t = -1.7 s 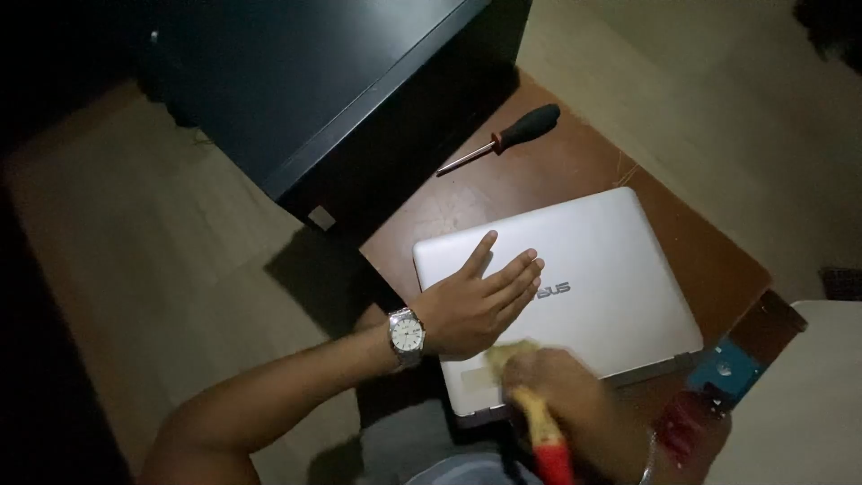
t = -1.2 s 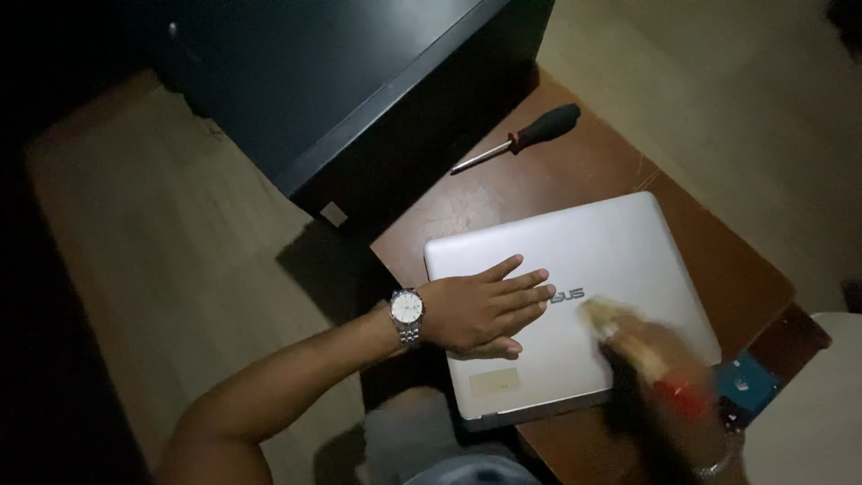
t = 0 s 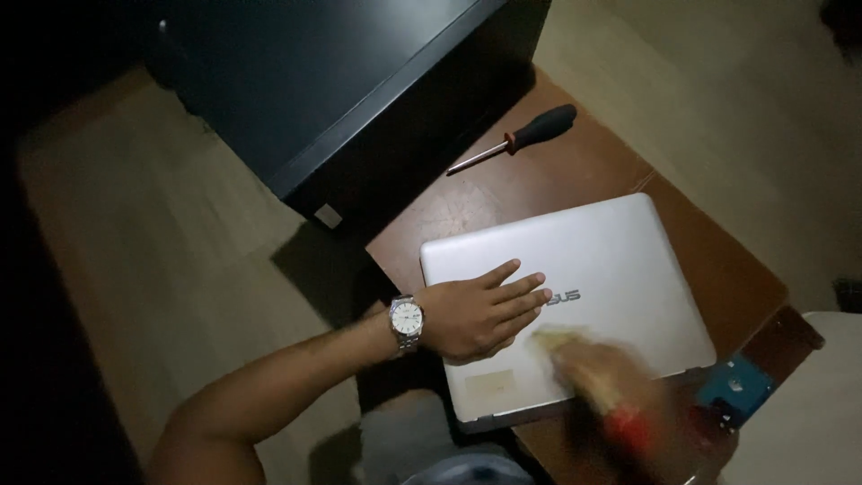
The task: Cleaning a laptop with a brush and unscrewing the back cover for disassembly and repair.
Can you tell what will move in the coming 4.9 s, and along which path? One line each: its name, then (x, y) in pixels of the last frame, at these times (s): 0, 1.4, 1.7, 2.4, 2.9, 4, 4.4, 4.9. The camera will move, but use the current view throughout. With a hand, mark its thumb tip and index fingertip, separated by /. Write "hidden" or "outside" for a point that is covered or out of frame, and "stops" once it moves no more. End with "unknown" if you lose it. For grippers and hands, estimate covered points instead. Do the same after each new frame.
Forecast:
silver ASUS laptop with black underside: (564, 306) (564, 306) (564, 306) (564, 306) (564, 306) (573, 283) stops
wooden paintbrush with red tip: (593, 383) (597, 381) (617, 333) (557, 280) (512, 364) (566, 231) (518, 289) (538, 215)
left hand: (512, 340)/(539, 307) (514, 339)/(540, 309) (515, 342)/(542, 296) (514, 440)/(458, 296) (498, 435)/(457, 298) (458, 360)/(483, 243) (458, 361)/(473, 239) (453, 365)/(476, 244)
right hand: (566, 364)/(577, 358) (526, 317)/(527, 300) (611, 346)/(607, 318) (558, 279)/(541, 267) (512, 334)/(497, 325) (556, 225)/(555, 200) (490, 342)/(473, 323) (489, 297)/(492, 288)

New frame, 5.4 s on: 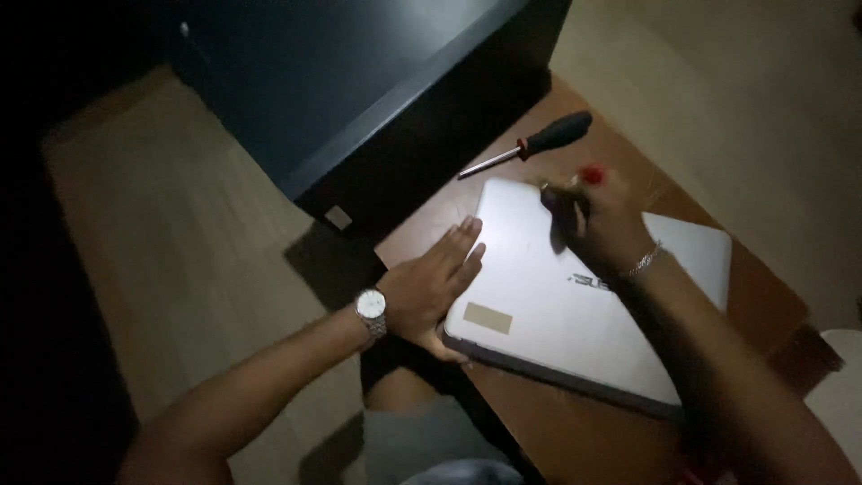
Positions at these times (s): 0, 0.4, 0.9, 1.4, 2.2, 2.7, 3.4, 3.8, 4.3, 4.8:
silver ASUS laptop with black underside: (590, 292) (600, 293) (603, 297) (595, 281) (592, 306) (592, 289) (627, 374) (618, 341) (615, 329) (615, 329)
wooden paintbrush with red tip: (564, 186) (587, 306) (703, 339) (728, 288) (554, 463) outside outside (839, 384) (616, 428) (726, 380)
left hand: (467, 368)/(492, 249) (473, 365)/(493, 237) (518, 273)/(485, 217) (548, 308)/(499, 228) (493, 340)/(459, 287) (495, 332)/(463, 270) (517, 417)/(541, 418) (504, 381)/(557, 401) (479, 383)/(560, 386) (489, 400)/(555, 384)
right hand: (537, 227)/(551, 234) (565, 304)/(569, 293) (683, 333)/(702, 305) (662, 336)/(661, 347) (644, 432)/(640, 421) (808, 335)/(798, 304) outside/(823, 354) (785, 371)/(819, 417) (599, 421)/(590, 391) (653, 347)/(664, 338)

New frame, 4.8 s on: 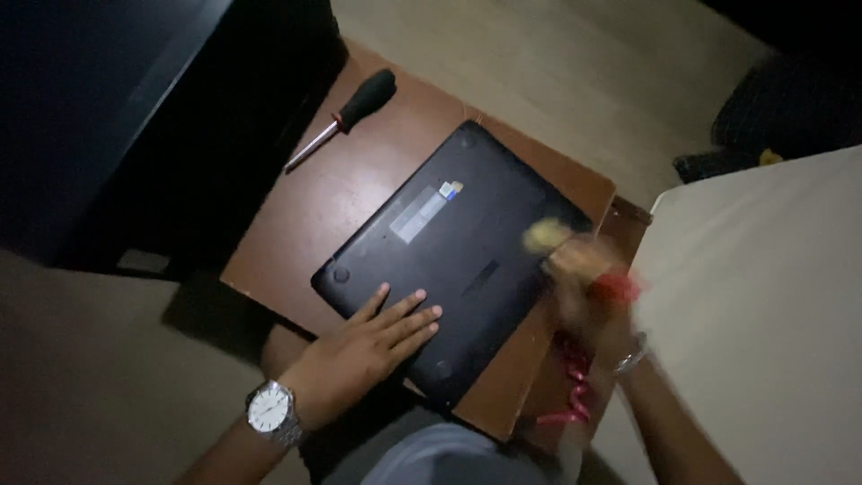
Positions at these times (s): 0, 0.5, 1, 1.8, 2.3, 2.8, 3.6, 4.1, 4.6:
silver ASUS laptop with black underside: (454, 263) (454, 263) (454, 263) (454, 263) (454, 263) (454, 263) (414, 263) (404, 266) (404, 266)
wooden paintbrush with red tip: (580, 261) (436, 305) (350, 305) (488, 146) (468, 316) (533, 219) (549, 204) (552, 212) (552, 212)
left hand: (393, 368)/(439, 327) (397, 371)/(330, 254) (384, 363)/(321, 253) (391, 359)/(324, 250) (388, 357)/(322, 248) (480, 410)/(459, 310) (464, 368)/(448, 282) (491, 360)/(467, 272) (494, 352)/(468, 247)
right hand: (523, 259)/(528, 247) (442, 296)/(427, 281) (381, 249)/(356, 244) (468, 174)/(464, 169) (469, 332)/(448, 312) (537, 228)/(525, 220) (547, 225)/(557, 197) (507, 296)/(495, 280) (501, 293)/(497, 278)

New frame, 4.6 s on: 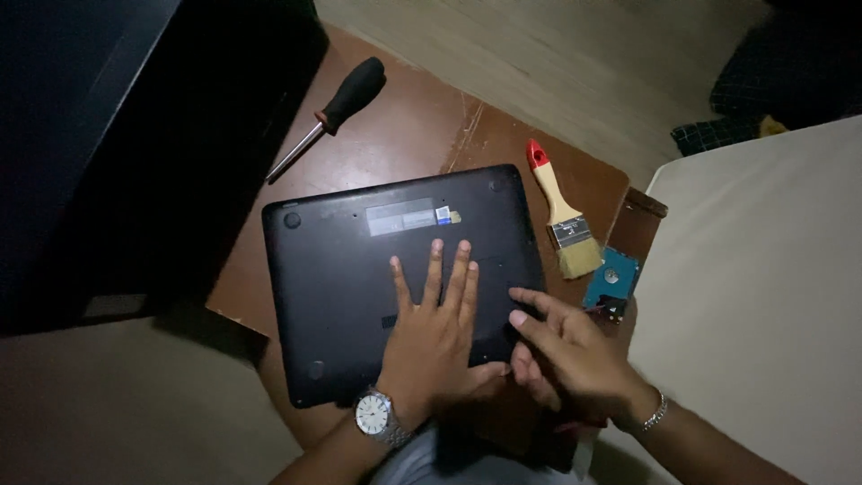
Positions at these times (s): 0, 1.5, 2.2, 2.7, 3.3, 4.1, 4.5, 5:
wooden paintbrush with red tip: (563, 213) (563, 213) (563, 213) (553, 193) (558, 217) (570, 253) (489, 298) (512, 328)
small square laptop access cover: hidden (465, 347) (417, 133) (418, 140) stops
left hand: (509, 370)/(476, 263) (472, 349)/(461, 309) (468, 341)/(426, 277) (470, 340)/(429, 273) (487, 352)/(445, 274) (369, 206)/(351, 175) (477, 366)/(432, 266) (469, 379)/(441, 248)
right hand: (516, 314)/(507, 290) (503, 321)/(496, 324) (448, 125)/(454, 114) (547, 212)/(560, 190) (568, 238)/(581, 203) (555, 282)/(578, 251) (474, 317)/(476, 289) (494, 349)/(493, 314)

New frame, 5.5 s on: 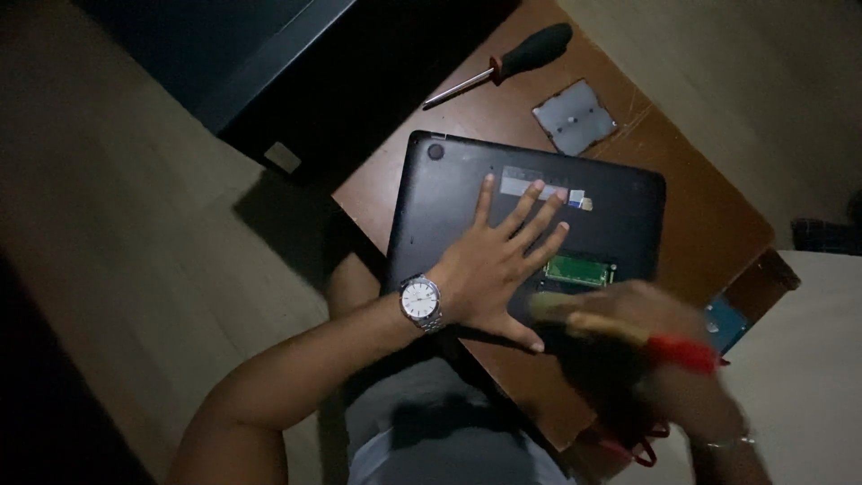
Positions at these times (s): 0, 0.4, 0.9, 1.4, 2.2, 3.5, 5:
wooden paintbrush with red tip: (620, 330) (605, 310) (618, 318) (608, 311) (639, 312) (592, 332) (595, 296)
right hand: (606, 342)/(587, 314) (612, 346)/(602, 315) (608, 351)/(597, 317) (595, 353)/(586, 306) (612, 338)/(602, 306) (578, 358)/(577, 301) (606, 302)/(601, 286)

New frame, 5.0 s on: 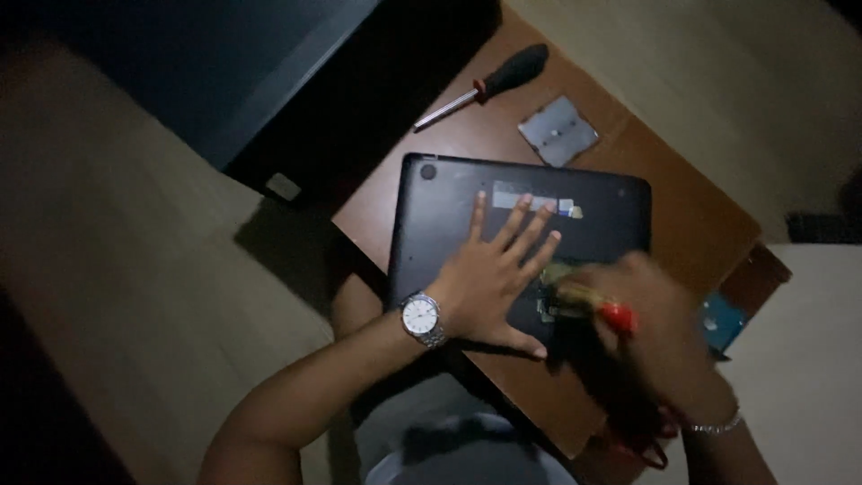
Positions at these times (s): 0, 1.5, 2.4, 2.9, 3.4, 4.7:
wooden paintbrush with red tip: (589, 298) (698, 270) stops
black-handled screwdriver: (481, 89) (481, 89) (473, 87) (455, 88) (632, 420) (666, 204)
left hand: (544, 357)/(559, 232) (470, 364)/(473, 265) (444, 115)/(436, 108) (407, 130)/(421, 123) (566, 408)/(580, 399) (437, 351)/(446, 274)
right hand: (600, 303)/(594, 288) (712, 299)/(699, 236) (575, 393)/(567, 361) (550, 398)/(546, 368) (617, 422)/(598, 395) (656, 204)/(685, 214)

